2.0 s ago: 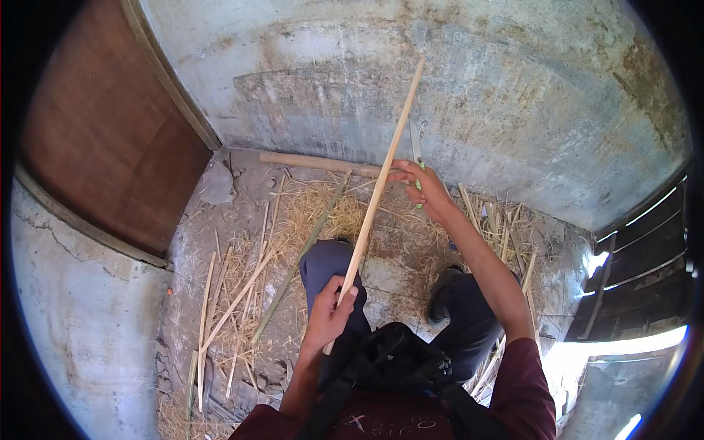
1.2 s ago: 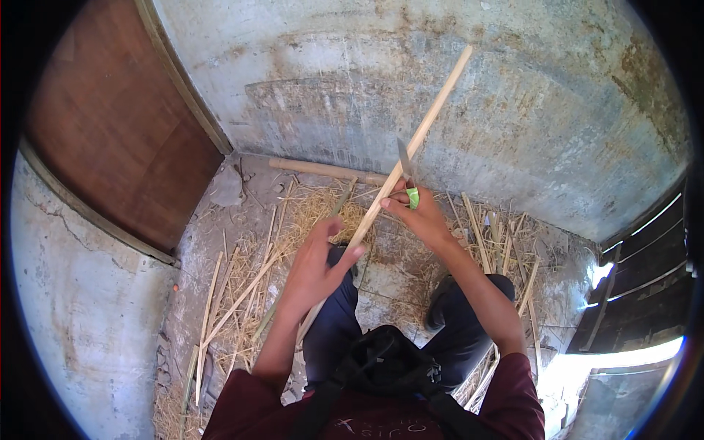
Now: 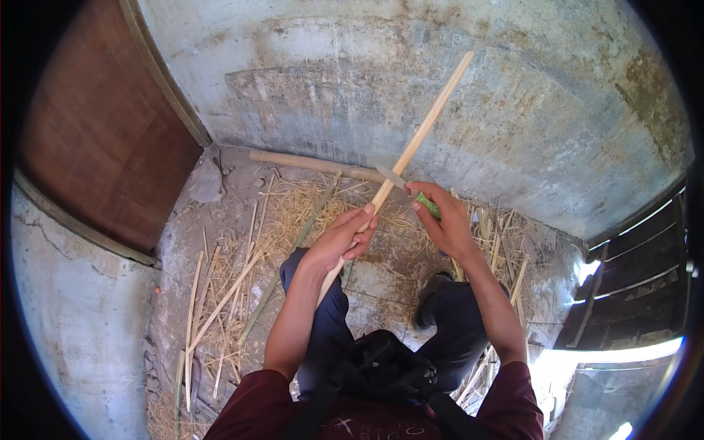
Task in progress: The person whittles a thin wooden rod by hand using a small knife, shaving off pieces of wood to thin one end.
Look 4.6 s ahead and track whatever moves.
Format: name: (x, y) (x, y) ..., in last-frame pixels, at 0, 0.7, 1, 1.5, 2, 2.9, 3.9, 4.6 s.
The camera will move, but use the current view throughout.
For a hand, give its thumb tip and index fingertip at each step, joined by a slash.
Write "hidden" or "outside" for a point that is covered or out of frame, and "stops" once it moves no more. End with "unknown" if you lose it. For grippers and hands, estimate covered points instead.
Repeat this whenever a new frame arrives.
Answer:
long pale wooden rod: (384, 191) (372, 212) stops
small green-handled knife: (407, 187) (404, 197) (397, 207) (382, 217) stops
left hand: (370, 203)/(372, 228) (382, 214)/(371, 230) (391, 220)/(386, 230) (388, 223)/(392, 230) (387, 222)/(391, 227) (376, 216)/(376, 238) (377, 215)/(371, 240) (375, 215)/(370, 240)
right hand: (413, 205)/(411, 182) (412, 212)/(411, 189) (403, 218)/(398, 199) (393, 231)/(384, 219) stops

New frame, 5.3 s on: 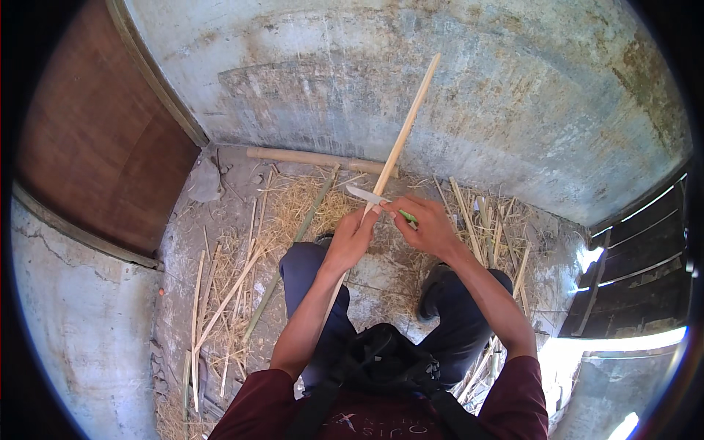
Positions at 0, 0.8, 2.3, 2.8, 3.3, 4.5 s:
long pale wooden rod: (371, 203) (376, 206) (367, 206) (386, 209) (387, 208) (378, 203)
small green-handled knife: (385, 202) (390, 199) (383, 201) (401, 209) (411, 197) (375, 213)
left hand: (376, 207)/(371, 231) (380, 217)/(378, 227) (368, 225)/(359, 225) (379, 241)/(365, 240) (367, 257)/(358, 260) (365, 234)/(360, 248)
right hand: (394, 215)/(386, 207) (402, 211)/(394, 202) (394, 215)/(390, 202) (388, 215)/(390, 183) (393, 208)/(395, 181) (387, 227)/(384, 217)

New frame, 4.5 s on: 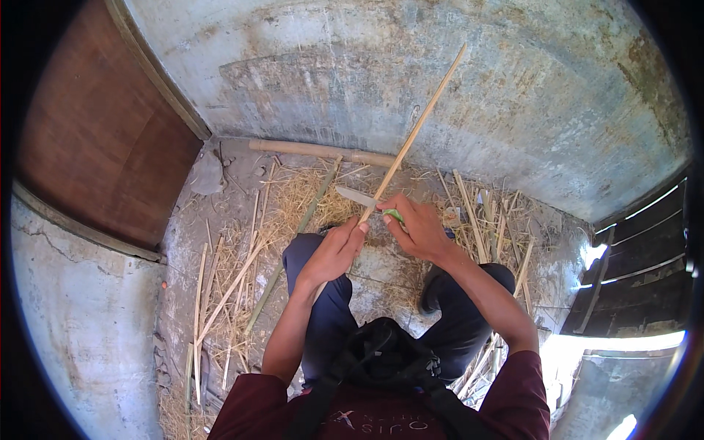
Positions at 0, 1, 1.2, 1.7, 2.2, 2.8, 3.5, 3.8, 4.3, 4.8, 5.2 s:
small green-handled knife: (375, 205) (366, 216) (366, 216) (363, 214) (365, 210) (397, 176) (373, 203) (376, 200) (377, 196) (384, 186) (381, 192)
left hand: (365, 225)/(360, 240) (358, 220)/(357, 242) (358, 220)/(354, 244) (356, 217)/(351, 245) (358, 215)/(351, 245) (355, 214)/(348, 245) (356, 217)/(347, 249) stops
right hand: (387, 218)/(384, 208) (379, 232)/(371, 220) (378, 234)/(369, 221) (377, 231)/(367, 218) (378, 229)/(368, 218) (409, 192)/(405, 186) (385, 218)/(377, 209) (388, 216)/(380, 205) (389, 213)/(381, 202) (396, 201)/(389, 193) (393, 207)/(387, 199)

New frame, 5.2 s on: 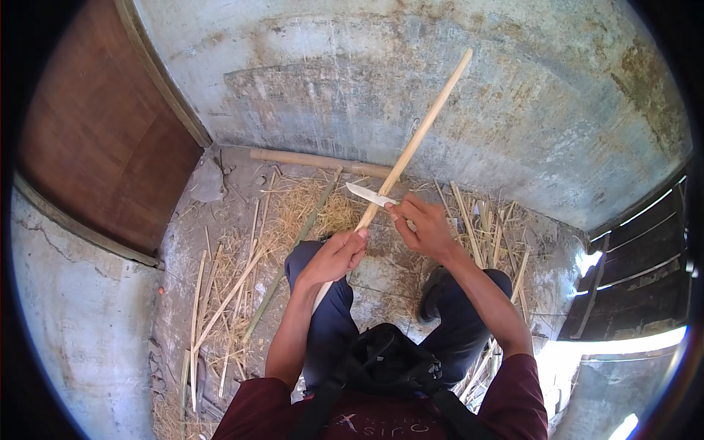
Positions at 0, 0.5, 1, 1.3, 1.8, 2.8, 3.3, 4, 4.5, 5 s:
long pale wooden rod: (380, 198) (379, 197) (377, 197) (377, 197) (377, 197) (380, 201) (375, 199) (370, 188) stops
small green-handled knife: (385, 201) (389, 196) (392, 190) (400, 180) (412, 168) (451, 158) (417, 178) (378, 211) stops
right hand: (396, 215)/(391, 208) (400, 209)/(394, 202) (404, 200)/(398, 195) (411, 194)/(405, 188) (427, 179)/(421, 174) (452, 170)/(459, 157) (424, 191)/(425, 175) (392, 225)/(379, 205) (391, 227)/(376, 208) (390, 231)/(367, 212)

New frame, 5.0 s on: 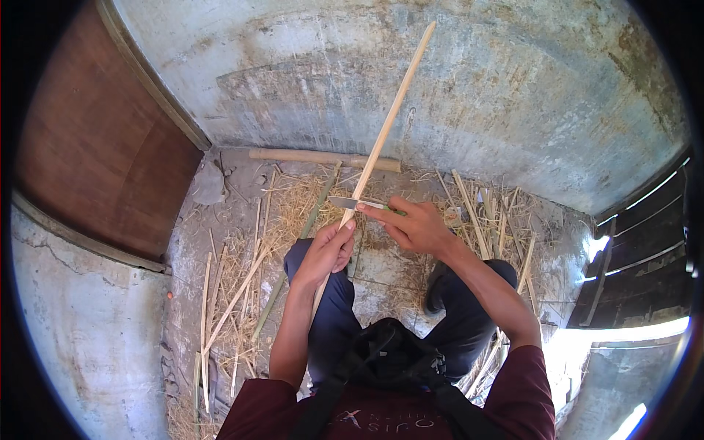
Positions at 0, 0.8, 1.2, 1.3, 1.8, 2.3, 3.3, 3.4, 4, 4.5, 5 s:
small green-handled knife: (368, 206) (370, 207) (373, 203) (371, 205) (377, 192) (370, 203) (370, 204) (371, 200) (387, 174) (373, 201) (376, 190)
right hand: (387, 225)/(361, 207) (388, 225)/(354, 215) (389, 221)/(357, 209) (389, 223)/(356, 213) (391, 212)/(361, 197) (388, 219)/(353, 211) (387, 221)/(354, 210) (388, 215)/(355, 206) (400, 196)/(374, 180) (389, 220)/(356, 208) (392, 204)/(362, 192)

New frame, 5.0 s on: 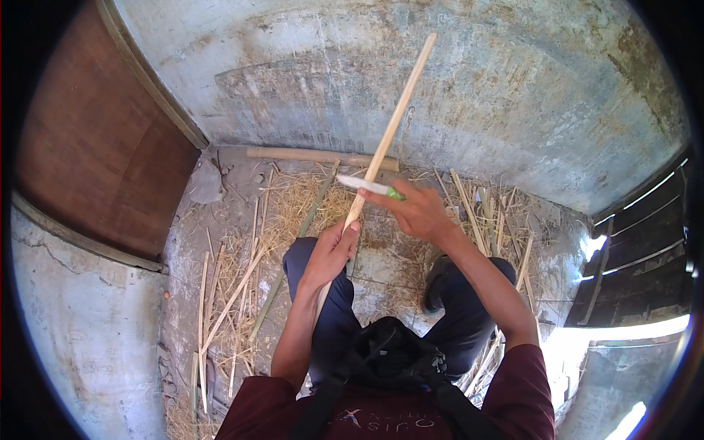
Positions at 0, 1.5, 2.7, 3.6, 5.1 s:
long pale wooden rod: (364, 190) (375, 184) (383, 186) stops
small green-handled knife: (376, 188) (410, 149) (423, 140) (392, 178) (416, 158)
left hand: (355, 223)/(353, 244) (357, 229)/(347, 252) (360, 237)/(351, 257) stops
right hand: (392, 203)/(362, 191) (418, 172)/(396, 151) (431, 166)/(411, 141) (408, 192)/(381, 181) (423, 175)/(422, 143)

